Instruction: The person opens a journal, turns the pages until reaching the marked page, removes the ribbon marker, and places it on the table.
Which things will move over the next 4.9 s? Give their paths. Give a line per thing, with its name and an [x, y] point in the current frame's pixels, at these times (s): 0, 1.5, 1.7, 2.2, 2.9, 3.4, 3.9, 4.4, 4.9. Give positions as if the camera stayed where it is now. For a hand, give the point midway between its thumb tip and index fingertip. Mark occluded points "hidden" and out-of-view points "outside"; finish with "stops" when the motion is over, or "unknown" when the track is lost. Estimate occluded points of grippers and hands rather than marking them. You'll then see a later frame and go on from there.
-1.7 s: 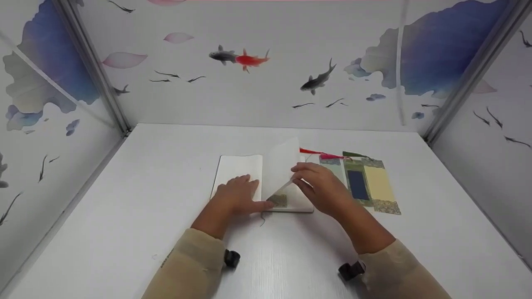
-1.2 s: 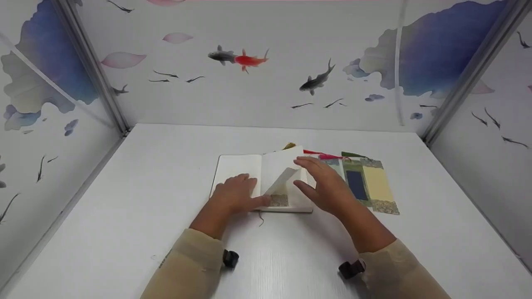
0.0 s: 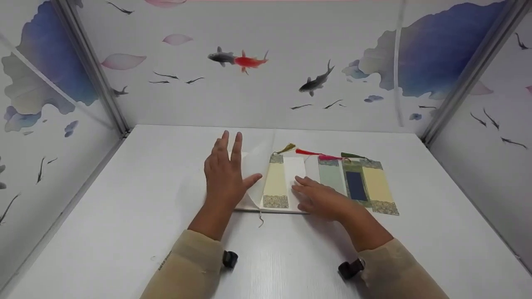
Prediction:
cream bookmark with olive-gold tassel: [276, 180] [276, 180] [276, 180] [269, 182] [282, 183] [291, 183] [293, 184] stops
left hand: [255, 156] [261, 192] unknown
right hand: [298, 197] [298, 196] [293, 191] [265, 184] unknown

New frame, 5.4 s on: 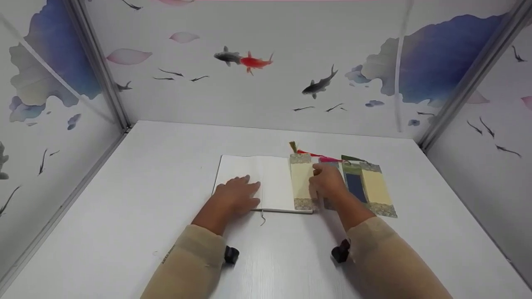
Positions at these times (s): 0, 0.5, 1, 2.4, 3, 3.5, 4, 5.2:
cream bookmark with olive-gold tassel: [303, 181] [309, 179] [339, 176] hidden hidden [402, 192] stops
right hand: [316, 173] [321, 169] [351, 166] unknown

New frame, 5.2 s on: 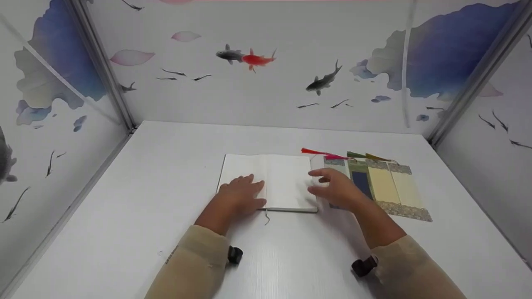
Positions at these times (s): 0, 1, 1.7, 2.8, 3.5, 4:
gray-green journal with white pages: [267, 183] [267, 181] [267, 180] [277, 177] [287, 177] [289, 176]
right hand: [312, 182] [304, 199] [304, 200] [305, 199] [304, 200] [309, 172]

